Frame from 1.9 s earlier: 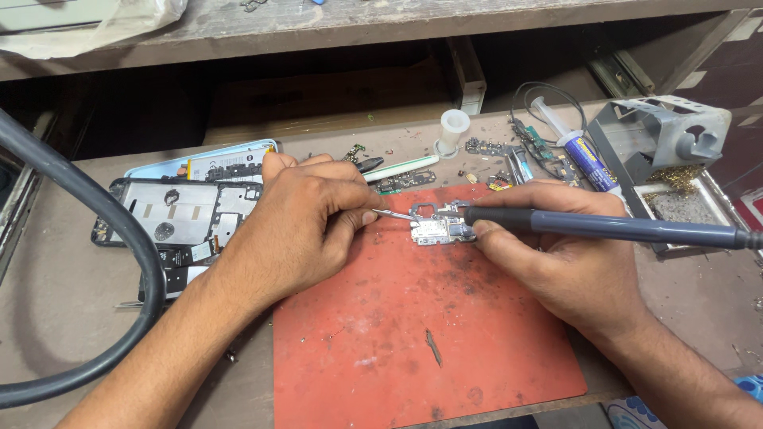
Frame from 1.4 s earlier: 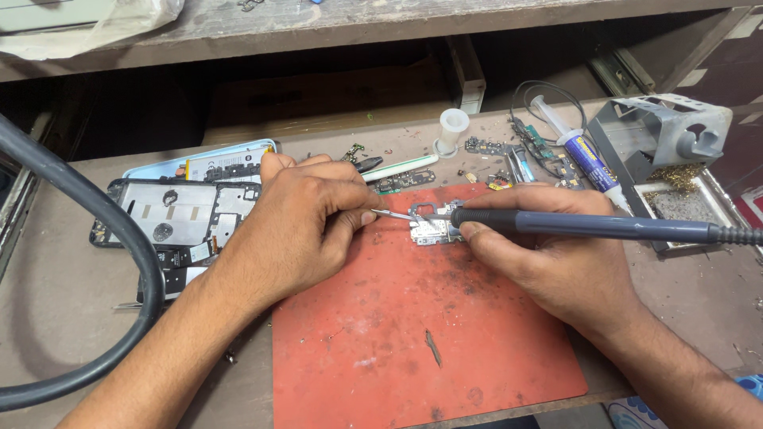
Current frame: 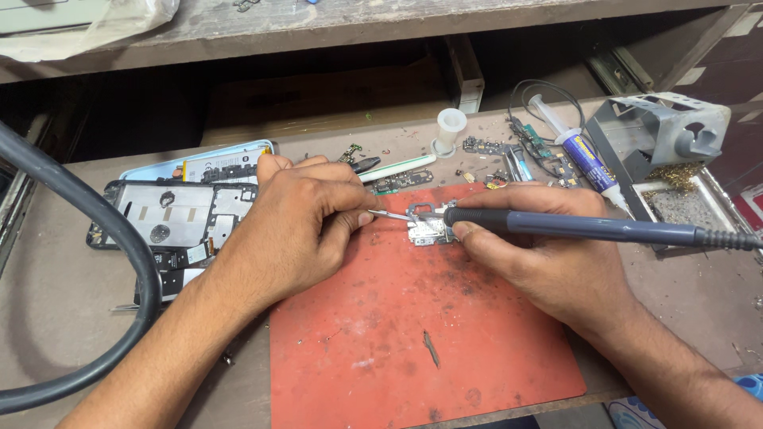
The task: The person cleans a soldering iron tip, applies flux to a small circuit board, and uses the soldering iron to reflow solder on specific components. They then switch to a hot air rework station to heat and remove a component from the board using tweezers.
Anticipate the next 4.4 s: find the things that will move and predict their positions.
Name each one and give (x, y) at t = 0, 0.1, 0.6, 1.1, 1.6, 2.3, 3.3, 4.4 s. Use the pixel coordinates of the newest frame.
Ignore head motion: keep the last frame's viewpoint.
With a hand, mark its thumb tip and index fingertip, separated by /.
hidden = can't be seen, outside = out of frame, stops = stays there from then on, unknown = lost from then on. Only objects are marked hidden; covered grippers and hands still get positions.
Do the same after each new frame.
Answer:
blue-grey soldering iron: (570, 226) (571, 227) (571, 228) (577, 225) (575, 228) (588, 224) stops
right hand: (465, 231)/(462, 209) (466, 232)/(463, 210) (465, 232)/(464, 211) (469, 230)/(468, 209) (470, 232)/(466, 210) (480, 229)/(478, 207) stops

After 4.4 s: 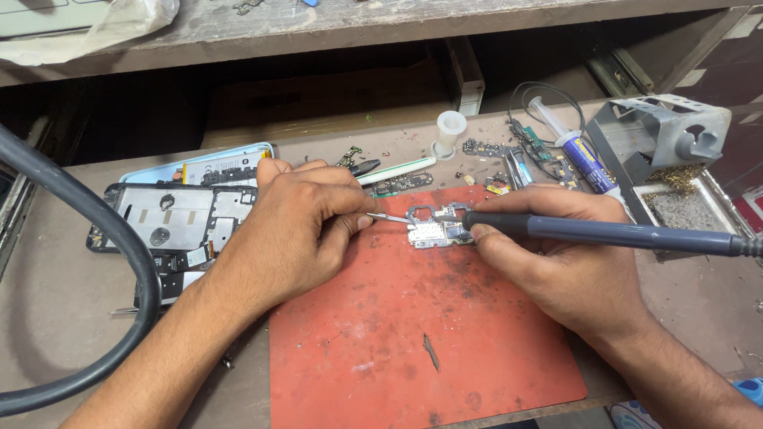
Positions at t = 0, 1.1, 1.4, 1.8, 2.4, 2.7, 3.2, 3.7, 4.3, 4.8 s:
blue-grey soldering iron: (589, 231) (586, 230) (587, 228) (590, 229) (586, 229) (587, 227) (589, 228) (589, 227) (592, 225) (583, 247)

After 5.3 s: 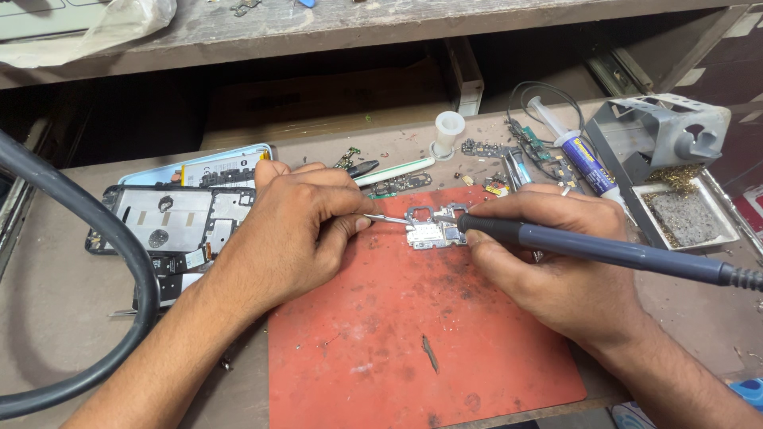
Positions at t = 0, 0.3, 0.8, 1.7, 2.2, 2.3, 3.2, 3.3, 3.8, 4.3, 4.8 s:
blue-grey soldering iron: (581, 247) (581, 239) (589, 212) (590, 217) (591, 218) (589, 217) (590, 218) (591, 218) (579, 218) (578, 221) (572, 221)

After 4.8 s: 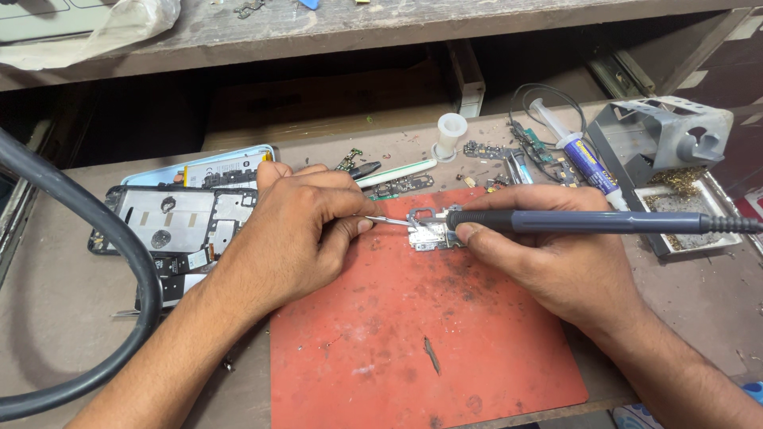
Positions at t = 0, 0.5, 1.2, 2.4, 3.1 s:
blue-grey soldering iron: (572, 222) (624, 201) (671, 194) outside outside
curved metal tweezers: (373, 218) (373, 218) (368, 180) (713, 94) (690, 93)
left hand: (359, 226)/(374, 224) (354, 226)/(376, 222) (366, 191)/(375, 177) (728, 106)/(738, 88) (705, 106)/(729, 84)
right hand: (468, 235)/(469, 216) (527, 192)/(518, 176) (580, 180)/(579, 158) outside (750, 134)/(762, 143)

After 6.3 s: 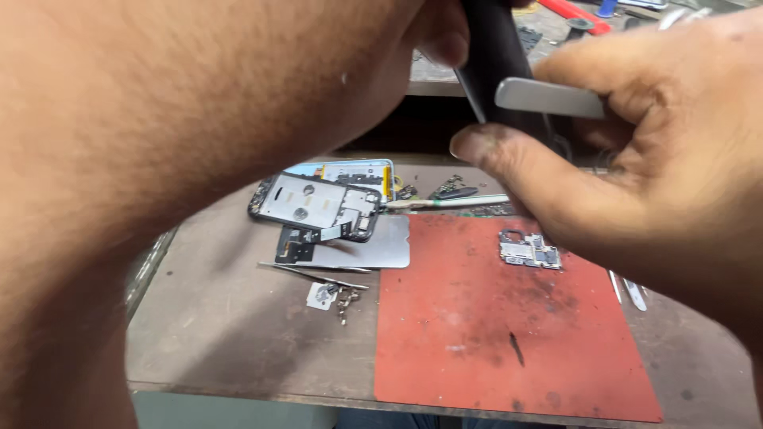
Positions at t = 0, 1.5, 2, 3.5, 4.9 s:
curved metal tweezers: (584, 104) (504, 185) (491, 215) (458, 233) (453, 236)
black hot air gun: (501, 66) (262, 165) (265, 171) (278, 177) (273, 177)
left hand: (271, 21)/outside (294, 183)/(171, 81) (293, 192)/(173, 101) (311, 194)/(183, 116) (311, 196)/(177, 116)
right hand: (488, 137)/(521, 144) (505, 171)/(476, 195) (478, 220)/(467, 199) (466, 236)/(456, 226) (461, 241)/(455, 228)

